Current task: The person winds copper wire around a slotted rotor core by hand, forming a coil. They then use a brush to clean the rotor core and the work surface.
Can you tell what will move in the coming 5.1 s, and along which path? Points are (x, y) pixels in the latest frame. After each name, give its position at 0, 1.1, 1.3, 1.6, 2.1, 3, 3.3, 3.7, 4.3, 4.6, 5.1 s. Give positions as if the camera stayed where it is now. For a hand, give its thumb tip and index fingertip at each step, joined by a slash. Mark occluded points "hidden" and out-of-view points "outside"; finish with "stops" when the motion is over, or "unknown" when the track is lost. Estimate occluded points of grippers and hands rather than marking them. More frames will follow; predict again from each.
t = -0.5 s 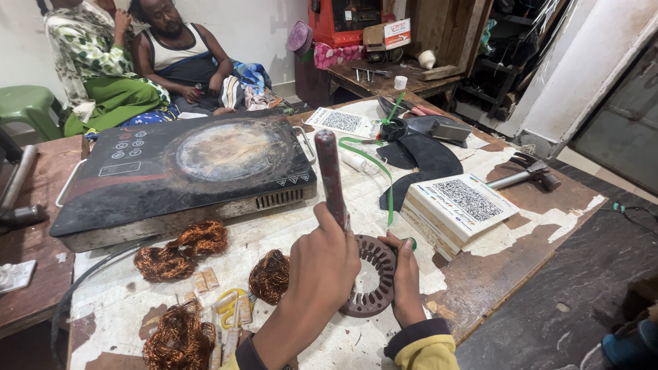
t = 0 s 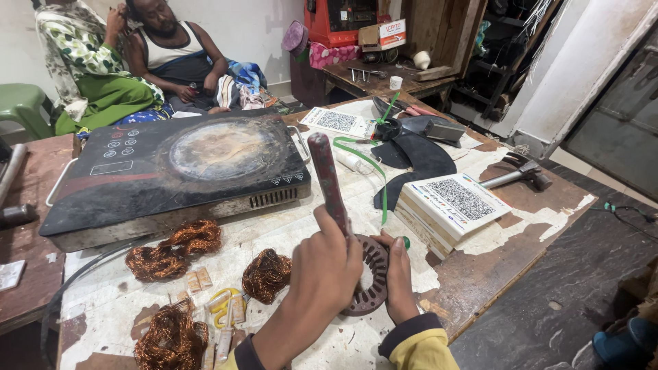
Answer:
red-handled paintbrush: (333, 206) (326, 213) (337, 221) (331, 213) (273, 189) (299, 200) (284, 195) (322, 218) (323, 220) (295, 210) (339, 227)
left hand: (354, 237)/(332, 220) (343, 229)/(321, 209) (356, 239)/(338, 225) (345, 235)/(325, 210) (305, 199)/(282, 188) (317, 216)/(294, 189) (312, 206)/(281, 186) (347, 227)/(318, 209) (339, 232)/(321, 209) (311, 218)/(292, 200) (355, 231)/(335, 210)

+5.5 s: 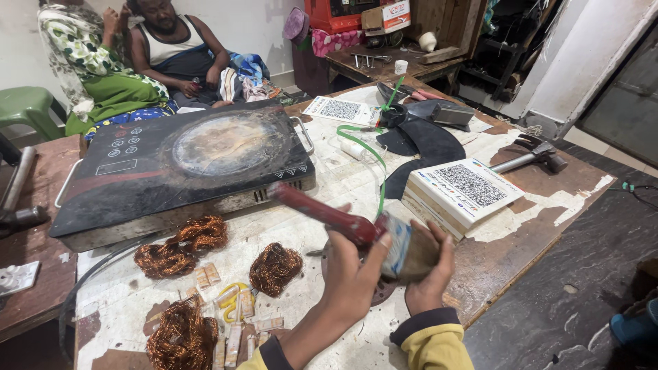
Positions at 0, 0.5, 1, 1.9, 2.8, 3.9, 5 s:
red-handled paintbrush: (360, 232) (398, 247) (429, 268) (262, 224) (256, 254) stops
left hand: (384, 238)/(347, 208) (414, 266)/(400, 231) (432, 295)/(432, 267) (299, 213)/(256, 213) (385, 346)/(384, 340) outside/(388, 349) (336, 324)/(353, 309)
right hand: (451, 238)/(427, 225) (441, 239)/(426, 244) (451, 241)/(428, 239) (429, 247)/(409, 249) (418, 295)/(404, 275) (421, 292)/(404, 271) (408, 338)/(391, 309)

